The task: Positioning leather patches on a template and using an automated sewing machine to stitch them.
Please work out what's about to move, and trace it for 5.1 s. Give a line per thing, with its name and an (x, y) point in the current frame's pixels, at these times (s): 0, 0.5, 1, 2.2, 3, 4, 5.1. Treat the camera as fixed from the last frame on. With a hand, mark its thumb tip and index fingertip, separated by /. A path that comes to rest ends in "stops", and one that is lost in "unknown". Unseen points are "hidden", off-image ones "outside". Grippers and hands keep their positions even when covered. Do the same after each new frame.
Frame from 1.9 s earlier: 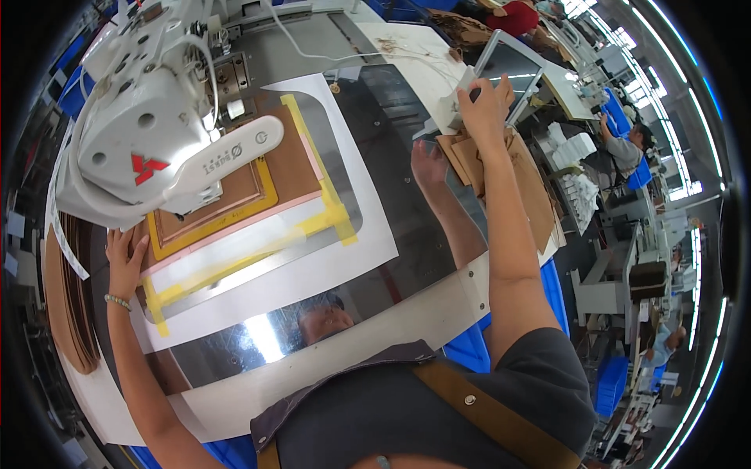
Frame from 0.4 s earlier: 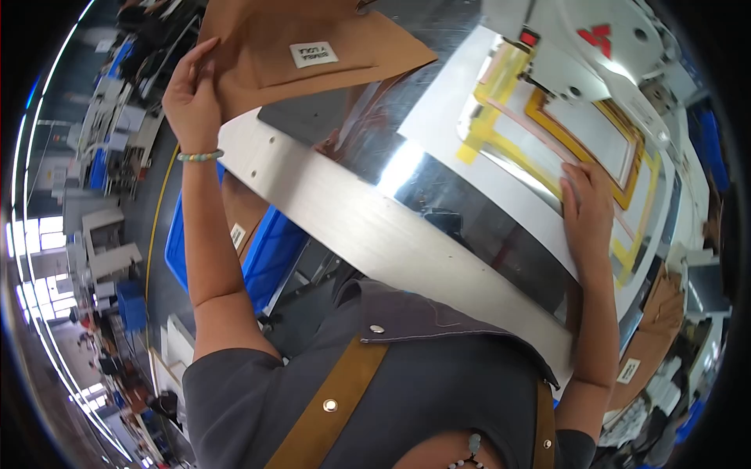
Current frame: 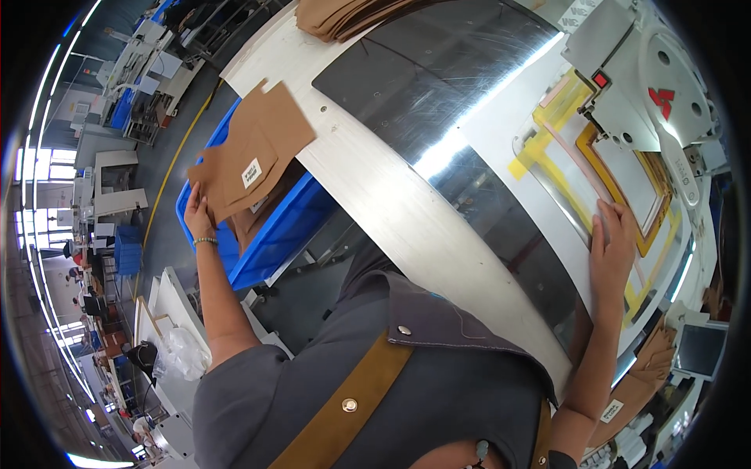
brown leather panel with stitched label pocket: (250, 152) (265, 179) (265, 179) (265, 179) (265, 179) (265, 179) hidden
translucent white plastic strip: hidden hidden (597, 218) (619, 227) stops
left hand: (205, 196)/(198, 180) (226, 151)/(216, 139) (579, 198)/(595, 178) (549, 168)/(563, 137) (551, 166)/(564, 137) (560, 172)/(566, 143) outside
right hand: (600, 220)/(603, 204) (597, 222)/(602, 210) (599, 221)/(601, 218) (619, 176)/(619, 172) (632, 230)/(630, 228) (614, 182)/(606, 179) (644, 218)/(640, 213)

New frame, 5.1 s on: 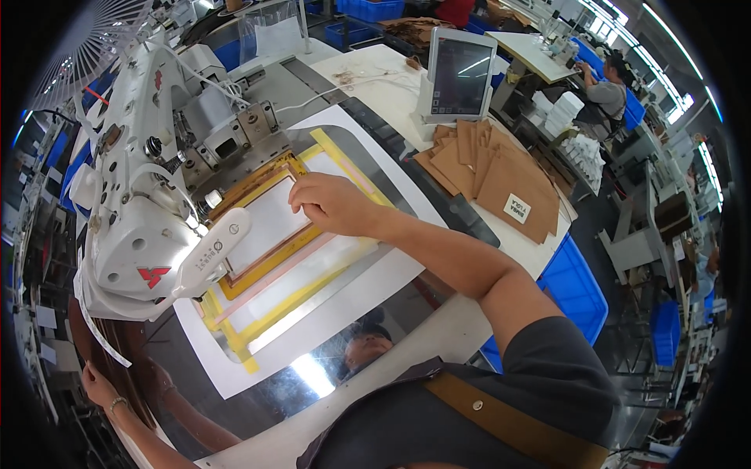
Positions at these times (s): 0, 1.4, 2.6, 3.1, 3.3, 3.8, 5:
brown leather panel: hidden (243, 262) (280, 224) stops
brown leather patch with white label: (519, 199) (519, 199) (519, 199) (519, 199) (519, 199) (519, 199) (371, 169)
left hand: (89, 367)/(87, 366) (200, 343)/(196, 325) (217, 324)/(219, 309) (229, 328)/(213, 300) (231, 331)/(220, 306) (222, 329)/(216, 309) (207, 313)/(202, 290)
right hand: (304, 207)/(299, 213) (343, 233)/(344, 235) (387, 206)/(376, 200) (390, 216)/(374, 195) (388, 216)/(374, 195) (388, 218)/(373, 196) (383, 164)/(369, 153)

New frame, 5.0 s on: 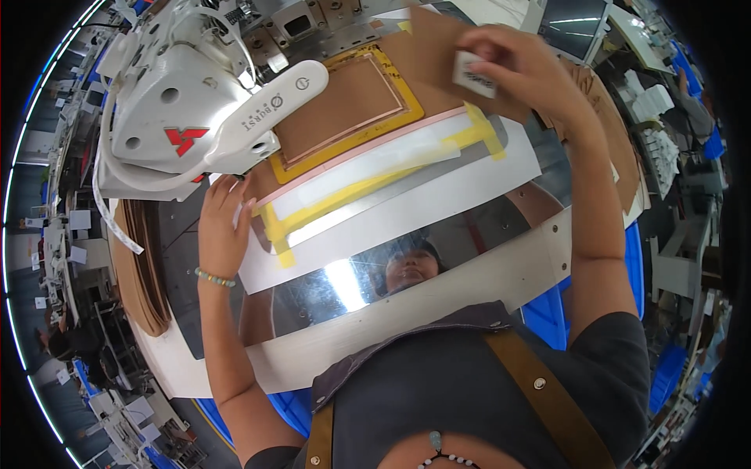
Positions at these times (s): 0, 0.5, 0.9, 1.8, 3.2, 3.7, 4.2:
brown leather panel: (343, 114) (343, 114) (343, 114) (343, 114) (343, 114) (345, 164) (364, 187)
brown leather patch with white label: (467, 68) (332, 115) (326, 117) (347, 100) (322, 93) (335, 156) (354, 175)
left hand: (247, 203)/(245, 177) (269, 167)/(269, 152) (260, 156)/(265, 135) (279, 152)/(277, 124) (233, 152)/(233, 137) (246, 185)/(245, 171) (282, 206)/(284, 192)
right hand: (478, 68)/(464, 53) (326, 107)/(311, 111) (327, 109)/(313, 113) (312, 151)/(294, 160) (287, 135)/(273, 139) (314, 145)/(294, 157) (328, 168)/(309, 176)

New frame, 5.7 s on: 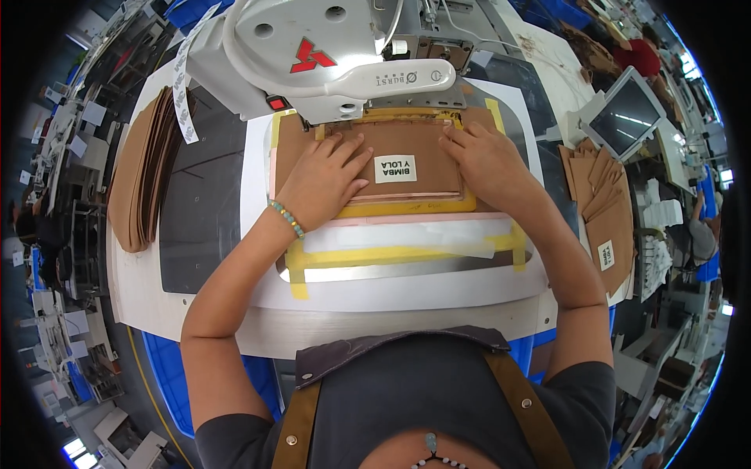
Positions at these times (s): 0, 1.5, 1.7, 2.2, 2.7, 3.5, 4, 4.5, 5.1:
brown leather panel: (390, 164) (298, 167) (298, 171) (298, 165) (299, 159) (297, 138) (302, 128) (311, 124) (337, 128)
brown leather patch with white label: (393, 162) (301, 162) (304, 164) (302, 161) (300, 154) (298, 128) (306, 118) stops
translucent white plastic strip: (417, 238) (417, 238) (417, 238) (417, 238) (417, 238) (417, 238) (417, 238) (332, 178) (434, 266)
left hand: (360, 182)/(368, 151) (346, 176)/(356, 148) (322, 180)/(333, 153) (323, 222)/(340, 194) (325, 207)/(337, 181) (333, 171)/(351, 150) (306, 138)/(315, 124) (229, 134)/(224, 116) (251, 125)/(238, 111)
right hand: (462, 161)/(447, 141) (423, 177)/(403, 161) (414, 193)/(389, 178) (377, 212)/(349, 198) (364, 187)/(346, 180) (368, 182)/(364, 161) (425, 182)/(419, 161) (385, 204)/(378, 193) (415, 228)/(407, 211)

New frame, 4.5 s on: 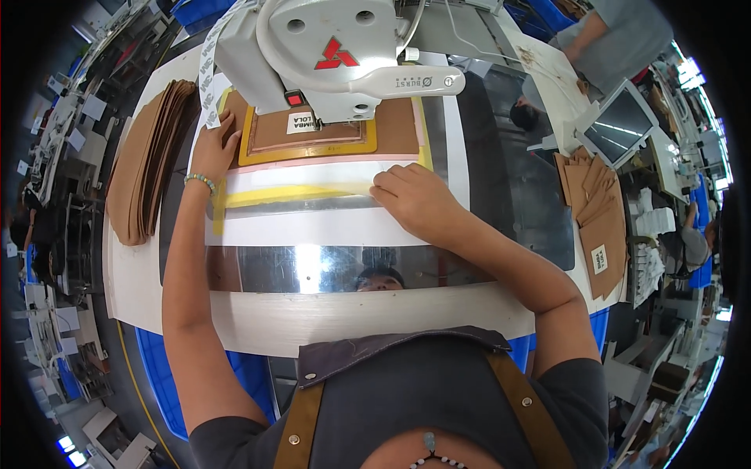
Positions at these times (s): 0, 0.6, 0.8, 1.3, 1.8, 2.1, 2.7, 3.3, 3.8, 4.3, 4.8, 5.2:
brown leather panel: (315, 127) (339, 131) (366, 128) (404, 123) (239, 151) (153, 295) (211, 375) hidden hidden hidden hidden hidden
brown leather patch with white label: (307, 123) (307, 123) (307, 123) (405, 113) (232, 160) (157, 308) (213, 382) hidden hidden hidden hidden hidden
translucent white plastic strip: (334, 179) (432, 264) (455, 262) (447, 266) (509, 258) (526, 177) hidden hidden hidden hidden hidden hidden
left hand: (233, 133)/(229, 115) (255, 125)/(243, 111) (285, 119)/(273, 118) (312, 122)/(309, 117) (172, 183)/(163, 185) (133, 357)/(128, 355) (165, 367)/(154, 362) (340, 187)/(337, 150) (352, 188)/(338, 143) (351, 189)/(339, 142) (349, 186)/(336, 140) (347, 182)/(338, 140)
right hand: (388, 205)/(381, 194) (418, 228)/(410, 212) (442, 246)/(438, 233) (460, 279)/(461, 273) (533, 193)/(531, 190) (529, 144)/(528, 143) (471, 108)/(464, 99) (373, 125)/(377, 119) (365, 122)/(368, 119) (365, 125)/(360, 121) (358, 131)/(354, 127) (401, 113)/(400, 109)

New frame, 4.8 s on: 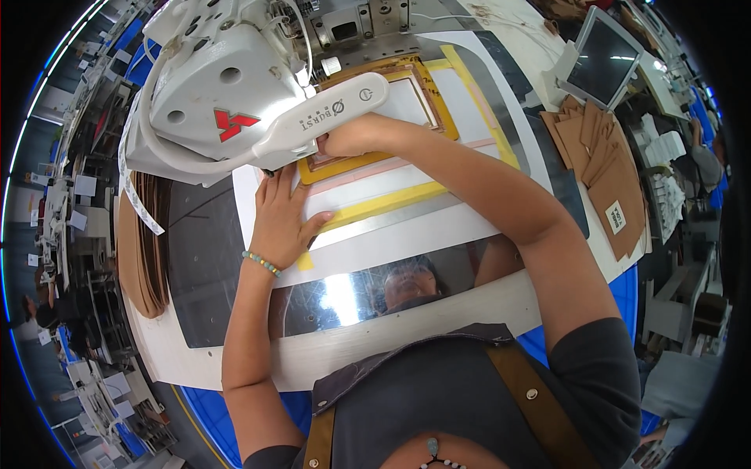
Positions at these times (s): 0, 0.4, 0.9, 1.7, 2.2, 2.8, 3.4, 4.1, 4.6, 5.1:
brown leather panel: hidden hidden hidden hidden hidden hidden hidden hidden (130, 256) (133, 232)
right hand: (326, 152)/(321, 149) (363, 120)/(361, 115) (437, 120)/(433, 121) (444, 123)/(439, 130) (368, 101)/(367, 108) (409, 118)/(404, 122) (427, 117)/(419, 120) (371, 119)/(366, 123) (392, 113)/(380, 108) (433, 95)/(422, 87)

